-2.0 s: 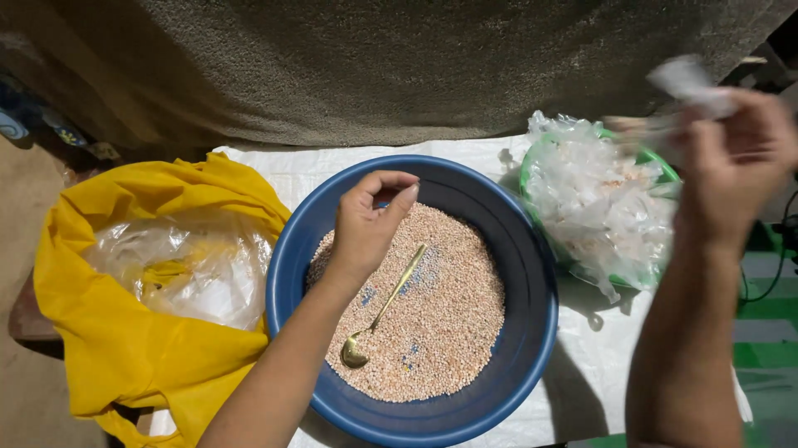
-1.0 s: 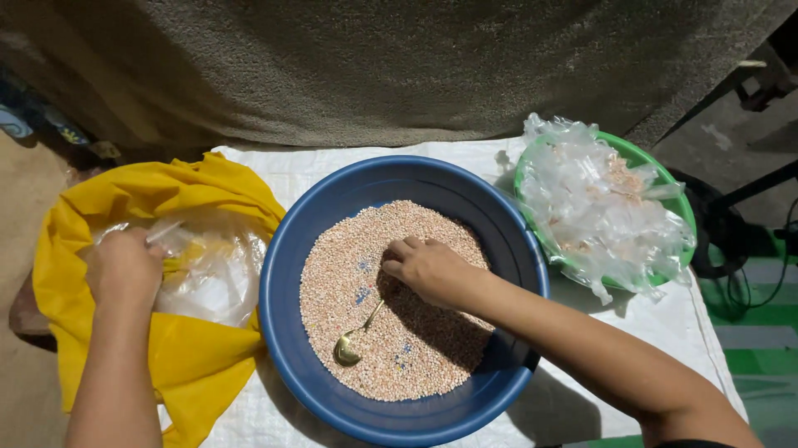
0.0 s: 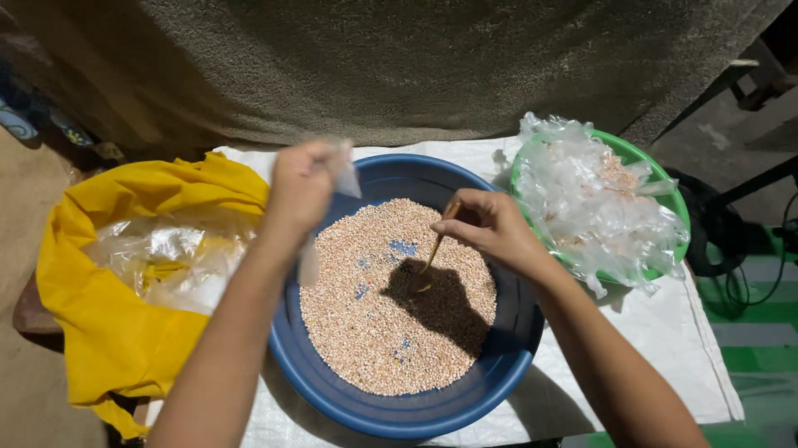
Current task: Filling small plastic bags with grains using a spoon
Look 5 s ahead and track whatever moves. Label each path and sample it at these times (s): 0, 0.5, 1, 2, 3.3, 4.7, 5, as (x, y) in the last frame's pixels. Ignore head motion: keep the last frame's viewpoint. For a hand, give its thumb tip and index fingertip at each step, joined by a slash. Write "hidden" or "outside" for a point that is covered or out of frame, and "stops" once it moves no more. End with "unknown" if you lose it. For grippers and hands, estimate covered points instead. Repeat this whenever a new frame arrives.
long gold spoon: (434, 251) (419, 267) (436, 245) (427, 247) (502, 129) (506, 112) (506, 110)
small clear plastic bag: (327, 199) (401, 208) (415, 203) (364, 195) (389, 250) (377, 224) (379, 222)
left hand: (349, 147)/(350, 166) (424, 191)/(400, 197) (382, 204)/(387, 197) (333, 147)/(332, 143) (395, 216)/(400, 207) (395, 199)/(395, 197) (399, 205)/(384, 201)
right hand: (436, 229)/(442, 227) (423, 230)/(423, 214) (450, 198)/(451, 206) (442, 209)/(440, 217) (578, 70)/(564, 87) (586, 47)/(570, 66) (588, 45)/(572, 63)

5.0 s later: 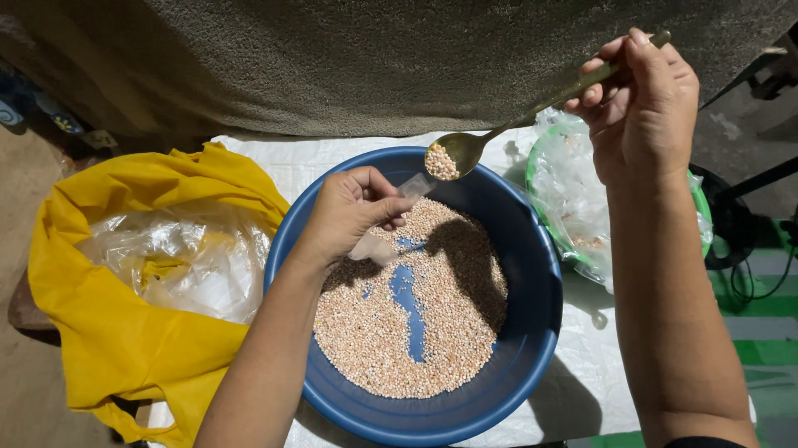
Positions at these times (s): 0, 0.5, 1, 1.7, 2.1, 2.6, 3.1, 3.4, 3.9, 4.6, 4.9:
long gold spoon: (539, 108) (536, 104) (536, 94) (548, 91) (551, 90) (546, 88) (578, 80) (456, 183) (429, 191) (522, 84) (515, 84)
right hand: (629, 33)/(608, 53) (627, 27)/(606, 49) (635, 9)/(609, 36) (647, 7)/(617, 33) outside/(624, 27) outside/(620, 25) outside/(686, 18) (477, 146)/(471, 149) (478, 146)/(470, 153) (637, 18)/(621, 23) (633, 7)/(621, 20)

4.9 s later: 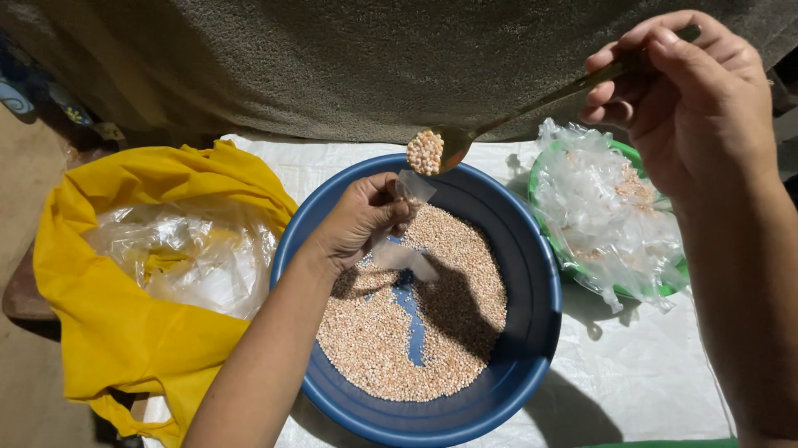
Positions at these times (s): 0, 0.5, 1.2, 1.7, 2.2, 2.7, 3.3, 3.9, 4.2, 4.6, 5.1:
long gold spoon: (549, 98) (562, 93) (478, 203) (445, 188) (571, 108) (562, 105) (445, 295) (411, 324) stops
small clear plastic bag: (397, 224) (401, 221) (401, 223) (393, 224) (402, 208) (403, 209) (404, 210) (409, 200) (472, 134) (475, 200) (472, 192)
left hand: (410, 210)/(398, 202) (409, 207)/(399, 199) (411, 190)/(416, 186) (415, 199)/(417, 189) (411, 197)/(417, 183) (410, 194)/(416, 177) (413, 193)/(415, 173) (411, 196)/(409, 171) (413, 199)/(416, 176) (401, 237)/(428, 228) (398, 241)/(426, 238)
right hand: (649, 35)/(636, 46) (679, 26)/(659, 32) (510, 177)/(500, 178) (502, 159)/(492, 161) (671, 69)/(660, 70) (676, 54)/(660, 60) (474, 243)/(463, 227) (439, 153)/(448, 151) (529, 56)/(546, 65) (484, 167)/(487, 166) (502, 142)/(501, 147)

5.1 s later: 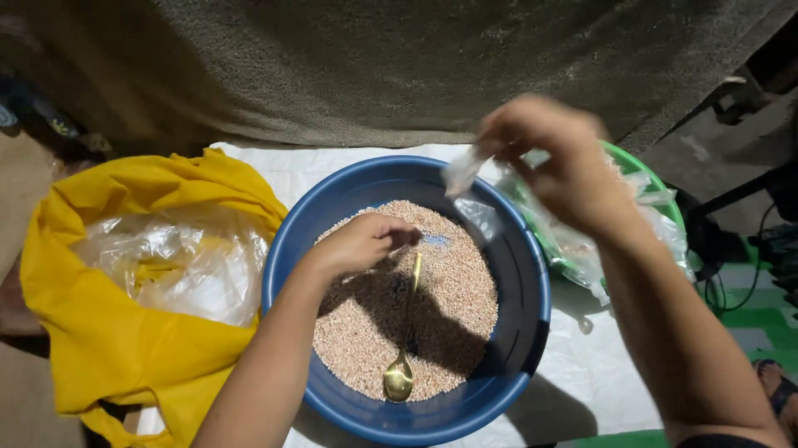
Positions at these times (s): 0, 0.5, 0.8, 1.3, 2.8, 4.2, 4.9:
small clear plastic bag: (466, 187) (442, 216) (443, 195) (422, 192) (463, 161) (457, 174) (394, 173)
left hand: (394, 238)/(422, 235) (406, 190)/(424, 189) (458, 224)/(467, 192) (427, 189)/(442, 181) (432, 185)/(430, 211) (426, 194)/(421, 216) (397, 150)/(394, 150)
right hand: (494, 137)/(493, 143) (478, 156)/(481, 158) (462, 156)/(464, 158) (433, 145)/(411, 143) (529, 96)/(499, 108) (540, 107)/(511, 131) (402, 193)/(402, 208)

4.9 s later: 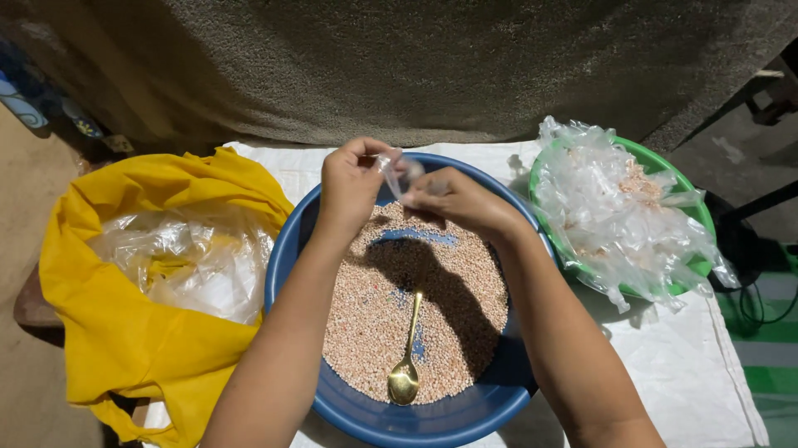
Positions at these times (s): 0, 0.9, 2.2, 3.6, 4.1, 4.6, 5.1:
small clear plastic bag: (397, 178) (408, 170) (400, 157) (426, 149) (738, 83) hidden hidden
left hand: (399, 154)/(396, 155) (411, 165)/(405, 158) (389, 160)/(393, 158) (406, 146)/(402, 145) (409, 153)/(407, 149) (414, 159)/(412, 154) (309, 135)/(305, 129)
right hand: (405, 197)/(406, 213) (422, 155)/(425, 152) (395, 186)/(398, 170) (443, 145)/(450, 138) (797, 133)/(761, 98) (637, 201)/(630, 194) (451, 271)/(412, 256)

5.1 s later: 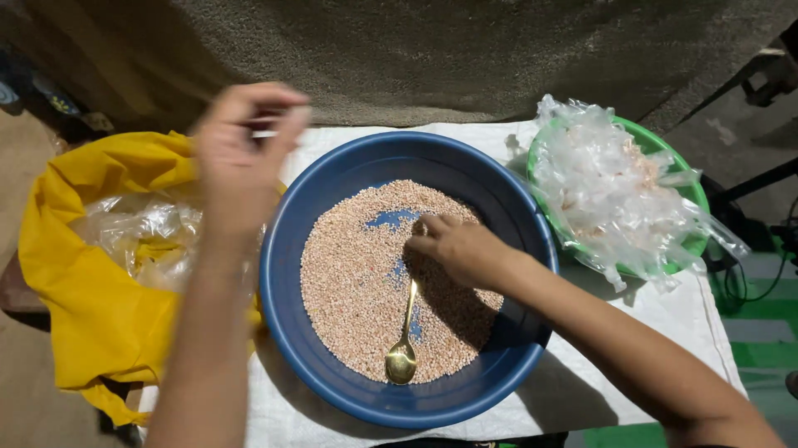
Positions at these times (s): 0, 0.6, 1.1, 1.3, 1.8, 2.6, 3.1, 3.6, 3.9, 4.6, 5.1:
long gold spoon: (409, 307) (423, 302) (452, 265) (419, 286) (419, 239) (421, 209) (415, 231) (415, 199) (394, 237) (543, 107) (540, 73)
small clear plastic bag: hidden (160, 221) (156, 177) (200, 117) (406, 176) (406, 171) (385, 168) (370, 184) (391, 168) (399, 200) (392, 192)
left hand: (301, 109)/(297, 102) (149, 223)/(147, 220) (133, 143)/(121, 154) (195, 122)/(182, 113) (409, 165)/(394, 159) (411, 189)/(409, 160) (369, 136)/(376, 132) (400, 155)/(375, 156) (413, 172)/(390, 165) (425, 199)/(408, 185) (411, 179)/(402, 156)
right hand: (448, 253)/(408, 238) (475, 257)/(462, 257) (471, 247)/(477, 245) (415, 252)/(417, 257) (423, 184)/(414, 186) (420, 182)/(419, 179) (413, 195)/(406, 194) (446, 157)/(434, 167) (426, 179)/(417, 190) (631, 42)/(607, 52) outside/(616, 14)

